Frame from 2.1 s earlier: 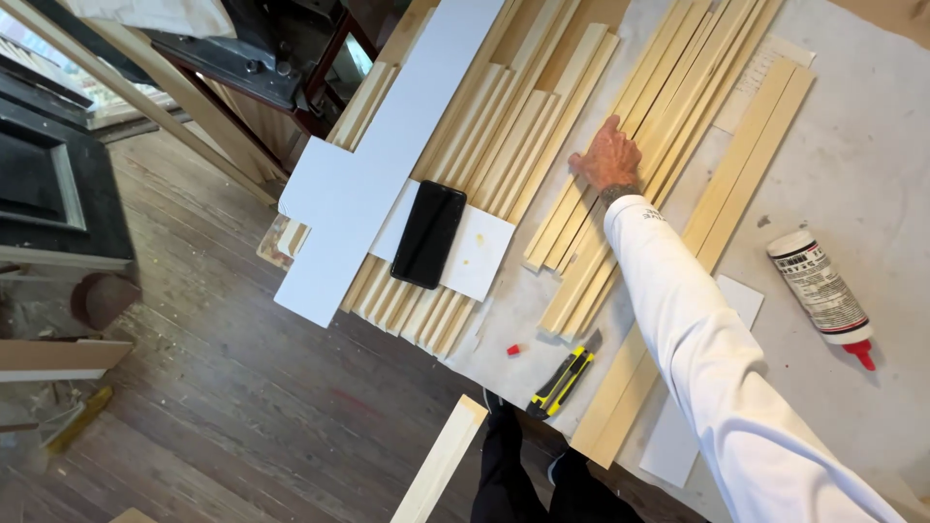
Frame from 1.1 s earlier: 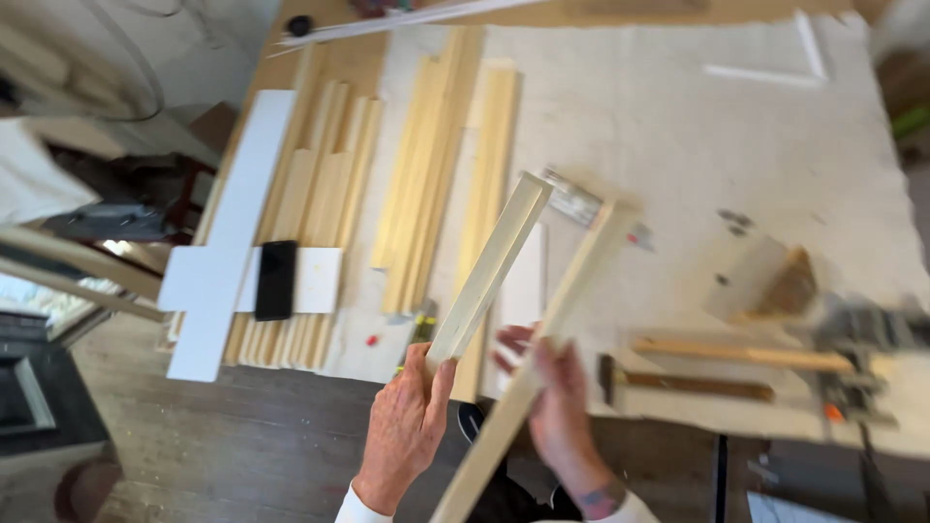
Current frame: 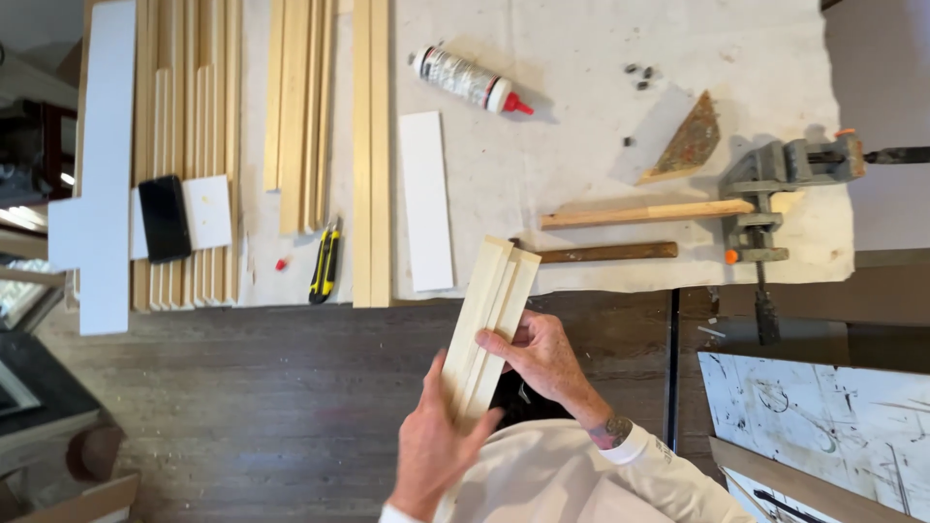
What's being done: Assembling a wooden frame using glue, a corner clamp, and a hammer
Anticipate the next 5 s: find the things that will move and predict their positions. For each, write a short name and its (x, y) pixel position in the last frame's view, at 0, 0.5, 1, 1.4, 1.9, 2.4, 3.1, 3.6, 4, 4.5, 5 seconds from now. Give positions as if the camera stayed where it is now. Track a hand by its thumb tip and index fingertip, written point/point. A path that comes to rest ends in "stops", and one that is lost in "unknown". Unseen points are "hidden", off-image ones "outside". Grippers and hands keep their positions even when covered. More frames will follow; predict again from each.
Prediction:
shorter wooden frame molding: (474, 400) (471, 388) (459, 386) (454, 380) (482, 330) (505, 296) (509, 277) (508, 273) (509, 266) (514, 276) (515, 289)
longer wooden frame molding: (448, 400) (435, 391) (422, 387) (419, 380) (445, 332) (469, 301) (474, 282) (471, 279) (474, 272) (477, 281) (477, 293)
left hand: (498, 412)/(437, 353) (493, 395)/(454, 341) (476, 400)/(441, 347) (474, 393)/(439, 340) (496, 356)/(457, 306) (519, 326)/(476, 281) (524, 305)/(480, 261) (522, 304)/(477, 261) (524, 307)/(481, 263) (523, 306)/(485, 266) (524, 325)/(485, 288)
right hand: (480, 338)/(479, 331) (483, 320)/(493, 317) (473, 326)/(488, 336) (469, 319)/(490, 336) (493, 259)/(514, 262) (510, 225)/(520, 219) (514, 205)/(524, 202) (511, 204)/(518, 199) (518, 196)/(529, 151) (540, 191)/(535, 178) (533, 205)/(534, 194)

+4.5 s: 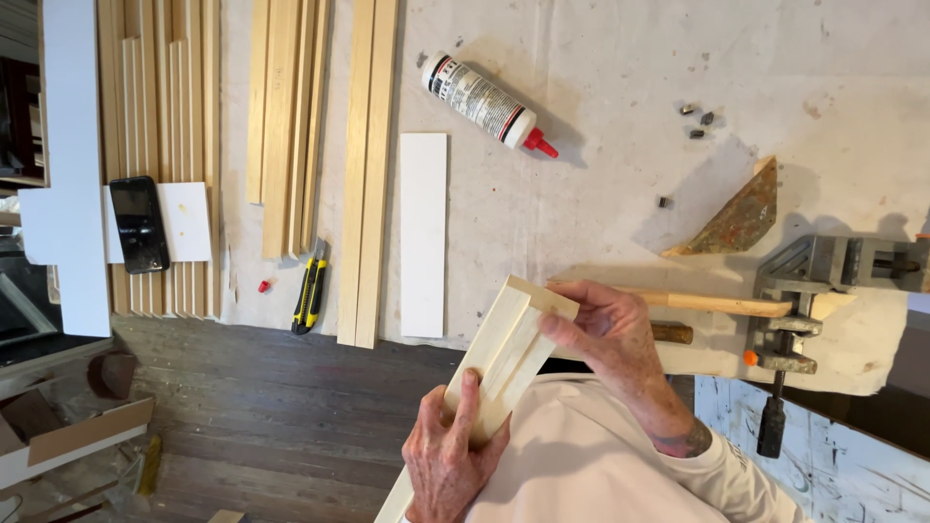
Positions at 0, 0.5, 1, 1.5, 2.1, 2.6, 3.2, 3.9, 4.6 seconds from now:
shorter wooden frame molding: (498, 405) (498, 420) (501, 418) (485, 426) (461, 418) (460, 441) (462, 470) (458, 478) (465, 487)
longer wooden frame molding: (458, 402) (456, 415) (459, 414) (446, 422) (426, 412) (417, 447) (413, 467) (409, 472) (415, 480)
white glue bottle with red nozzle: (484, 103) (484, 103) (484, 103) (465, 98) (537, 124) (778, 209) (654, 239) (661, 271) (632, 232)
left hand: (508, 414)/(471, 374) (507, 430)/(469, 394) (511, 429)/(472, 391) (491, 444)/(458, 393) (464, 441)/(430, 392) (464, 467)/(429, 409) (467, 488)/(433, 436) (461, 495)/(430, 442) (463, 507)/(436, 452)
right hand: (542, 322)/(540, 295) (530, 344)/(534, 325) (532, 337)/(538, 315) (457, 143)/(484, 83) (583, 94)/(608, 59) (834, 281)/(839, 95) (622, 295)/(644, 200) (605, 327)/(645, 230) (553, 314)/(626, 202)

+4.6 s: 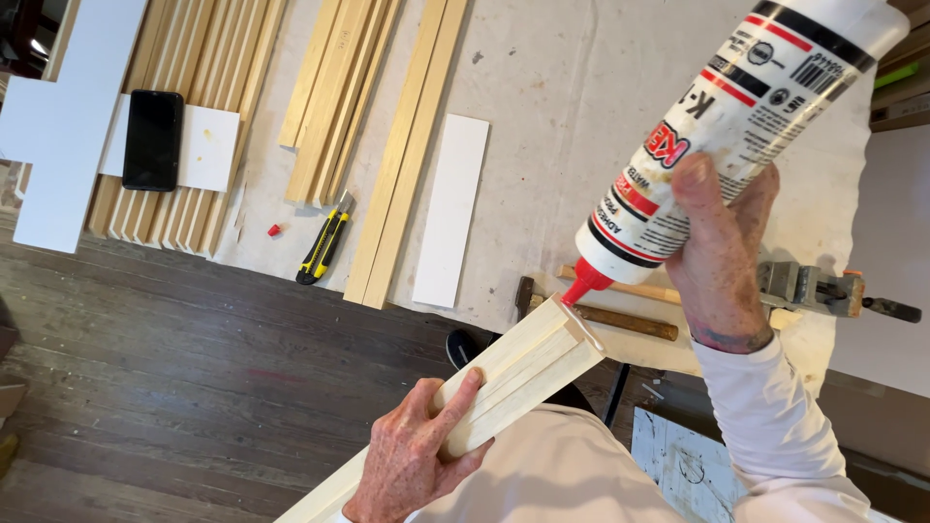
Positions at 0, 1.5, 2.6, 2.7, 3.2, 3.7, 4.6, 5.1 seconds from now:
shorter wooden frame molding: (494, 415) (489, 415) (508, 457) stops
longer wooden frame molding: (443, 407) (436, 402) (448, 429) stops
white glue bottle with red nozzle: (734, 134) (547, 87) stops
left hand: (486, 441)/(473, 376) (474, 448)/(462, 371) (487, 484)/(479, 402) stops
right hand: (688, 168)/(724, 118) (660, 302)/(585, 271) (697, 370)/(603, 322) (694, 371)/(594, 323) (723, 395)/(616, 338) (712, 366)/(611, 309) (771, 396)/(642, 353) (753, 390)/(635, 358)

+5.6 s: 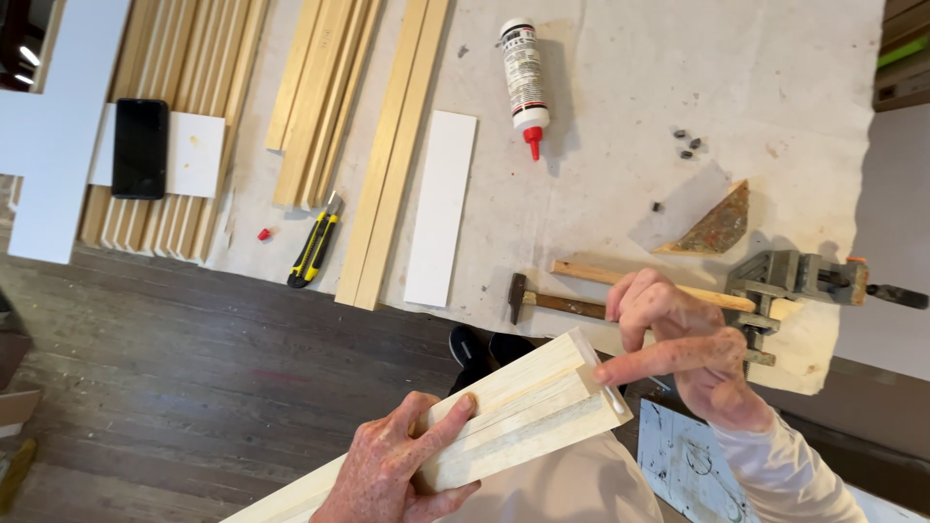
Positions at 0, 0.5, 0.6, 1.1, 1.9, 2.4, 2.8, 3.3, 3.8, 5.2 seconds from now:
shorter wooden frame molding: (494, 453) (487, 452) (490, 451) (481, 448) (482, 450) (476, 445) (463, 431) (464, 426) stops
longer wooden frame molding: (433, 426) (428, 424) (431, 422) (423, 419) (422, 422) (417, 416) (408, 406) stops
left hand: (476, 482)/(467, 400) (467, 480)/(459, 398) (471, 481)/(463, 397) (468, 476)/(459, 396) (467, 481)/(456, 399) (461, 472)/(452, 392) (456, 455)/(439, 381) (456, 451)/(438, 376) stops
right hand: (732, 383)/(603, 377) (715, 392)/(602, 371) (798, 444)/(628, 413) (779, 426)/(632, 397) (729, 399)/(589, 364) (675, 388)/(611, 387) (739, 480)/(590, 385) (700, 444)/(584, 361) (681, 418)/(573, 329) (647, 446)/(552, 338)

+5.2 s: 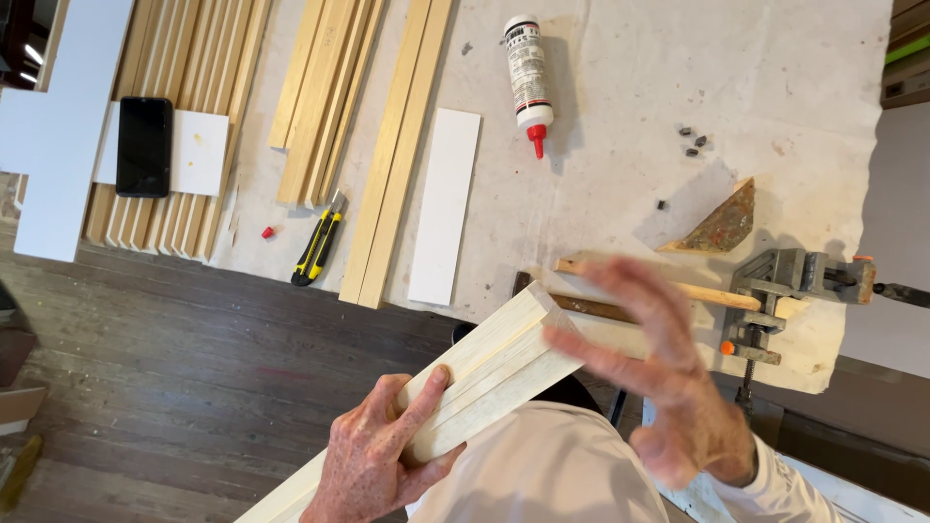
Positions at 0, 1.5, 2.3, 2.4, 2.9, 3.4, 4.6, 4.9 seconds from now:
right hand: (646, 446)/(551, 337) (739, 436)/(611, 358) (646, 433)/(555, 329) (690, 459)/(570, 327) (693, 460)/(570, 332) (679, 416)/(571, 317) (722, 456)/(558, 342) (739, 443)/(584, 339)

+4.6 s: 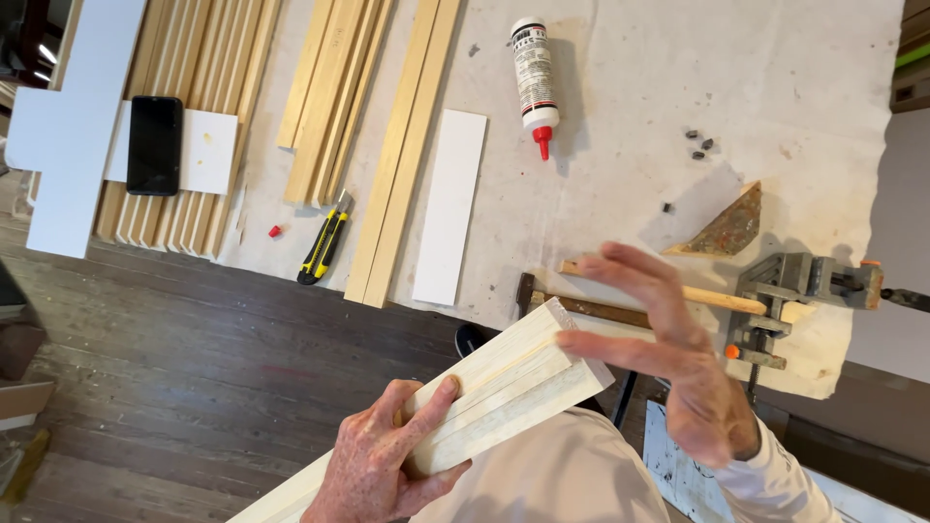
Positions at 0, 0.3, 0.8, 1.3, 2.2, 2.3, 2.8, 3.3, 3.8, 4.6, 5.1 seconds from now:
shorter wooden frame molding: (477, 434) (470, 436) (470, 438) (469, 444) (488, 429) (529, 437) (668, 447) (666, 350) (676, 282) (754, 259) (630, 263)
longer wooden frame molding: (417, 411) (411, 412) (412, 413) (410, 417) (471, 384) (507, 391) (639, 414) (592, 269) (674, 169) (890, 161) (879, 150)
left hand: (463, 461)/(451, 383) (460, 462)/(445, 386) (461, 466)/(445, 385) (456, 474)/(445, 392) (479, 448)/(484, 373) (516, 449)/(521, 379) (671, 454)/(676, 387) (805, 412)/(875, 426) (809, 385)/(862, 393) (750, 268)/(806, 271) (639, 276)/(666, 271)
right hand: (724, 459)/(562, 344) (742, 446)/(589, 341) (728, 433)/(579, 357) (688, 472)/(599, 375) (845, 335)/(824, 304) (798, 309)/(800, 282) (853, 284)/(868, 224) (862, 362)/(834, 238) (817, 302)/(792, 187) (893, 187)/(927, 113) (874, 145)/outside

